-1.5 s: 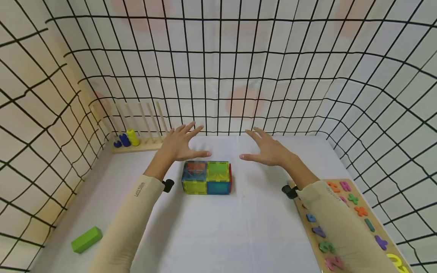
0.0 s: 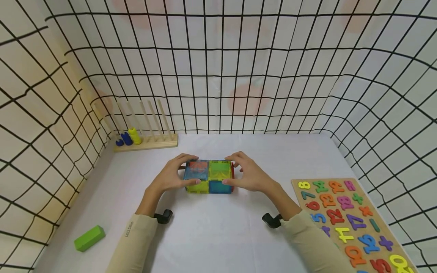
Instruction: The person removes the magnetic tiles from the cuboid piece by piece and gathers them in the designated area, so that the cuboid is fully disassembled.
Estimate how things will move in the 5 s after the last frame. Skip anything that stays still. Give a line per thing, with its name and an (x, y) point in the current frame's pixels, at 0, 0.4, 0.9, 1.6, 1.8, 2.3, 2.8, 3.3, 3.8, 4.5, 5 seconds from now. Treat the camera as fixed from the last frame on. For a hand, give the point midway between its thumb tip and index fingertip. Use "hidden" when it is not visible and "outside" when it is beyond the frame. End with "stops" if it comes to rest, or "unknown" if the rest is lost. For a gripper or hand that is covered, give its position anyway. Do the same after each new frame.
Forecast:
multicolored magnetic tile cuboid: (199, 176) (199, 176) (199, 176) (199, 177) (199, 177) (198, 177) (193, 179) (186, 180) stops
yellow square magnetic tile: (220, 170) (220, 170) (220, 170) (220, 171) (220, 171) (220, 170) (230, 158) (230, 149) (223, 149) (219, 151) (218, 151)
left hand: (202, 169) (203, 169) (203, 169) (203, 169) (202, 170) (201, 170) (196, 172) (189, 174) stops
right hand: (227, 170) (224, 170) (220, 170) (220, 172) (219, 172) (219, 172) (231, 159) (231, 151) (224, 150) (220, 152) (220, 152)

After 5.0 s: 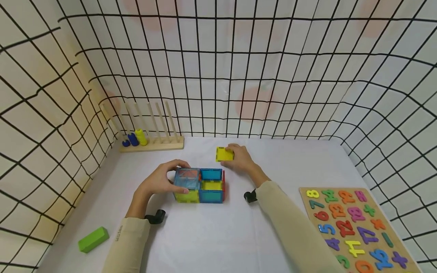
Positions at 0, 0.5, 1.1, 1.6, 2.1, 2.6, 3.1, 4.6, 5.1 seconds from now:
red square magnetic tile: (224, 185) (224, 185) (224, 185) (224, 185) (220, 184) (222, 184) (226, 183) (248, 155) (247, 154)
right hand: (226, 155) (232, 159) (230, 175) (227, 179) (223, 181) (224, 182) (228, 179) (247, 155) (247, 154)

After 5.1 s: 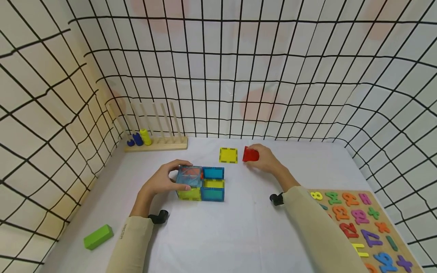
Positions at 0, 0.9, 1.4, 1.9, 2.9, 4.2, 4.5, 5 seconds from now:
right hand: (250, 155) (250, 158) (244, 159) (237, 166) (221, 183) (212, 188) (216, 188) (224, 181)

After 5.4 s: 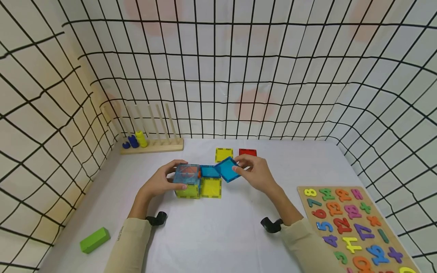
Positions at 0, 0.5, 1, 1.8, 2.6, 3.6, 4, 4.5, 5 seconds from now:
blue square magnetic tile: (229, 169) (257, 154) (272, 154) stops
right hand: (237, 164) (267, 150) (281, 148) (281, 154) (282, 156) (248, 163) (230, 171) (222, 173) (215, 173)

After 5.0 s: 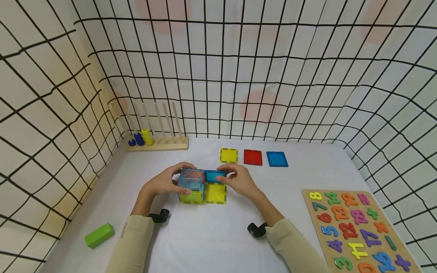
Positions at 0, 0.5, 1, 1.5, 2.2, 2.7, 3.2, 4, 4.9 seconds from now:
multicolored magnetic tile cuboid: (193, 186) (192, 187) (192, 186) (192, 186) (184, 181) (179, 179) stops
blue square magnetic tile: (216, 177) (216, 177) (217, 174) (223, 172) (235, 177) (233, 177) (230, 178) stops
yellow square magnetic tile: (216, 193) (216, 193) (216, 193) (216, 193) (208, 188) (203, 185) stops
left hand: (197, 180) (198, 180) (197, 179) (197, 179) (189, 174) (184, 172) (183, 173) (189, 171) (189, 171)
right hand: (220, 174) (220, 175) (222, 171) (228, 168) (241, 169) (237, 174) (234, 177) (236, 173) (212, 183)

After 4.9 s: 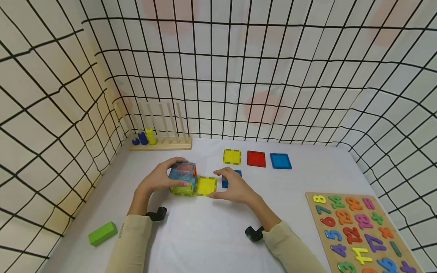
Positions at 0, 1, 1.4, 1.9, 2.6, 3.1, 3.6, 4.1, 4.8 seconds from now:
yellow square magnetic tile: (206, 186) (207, 185) (206, 187) (206, 188) (222, 182) (243, 179) (258, 181) stops
right hand: (215, 184) (208, 185) (207, 187) (208, 188) (222, 182) (243, 179) (258, 180) (259, 180) (253, 175)

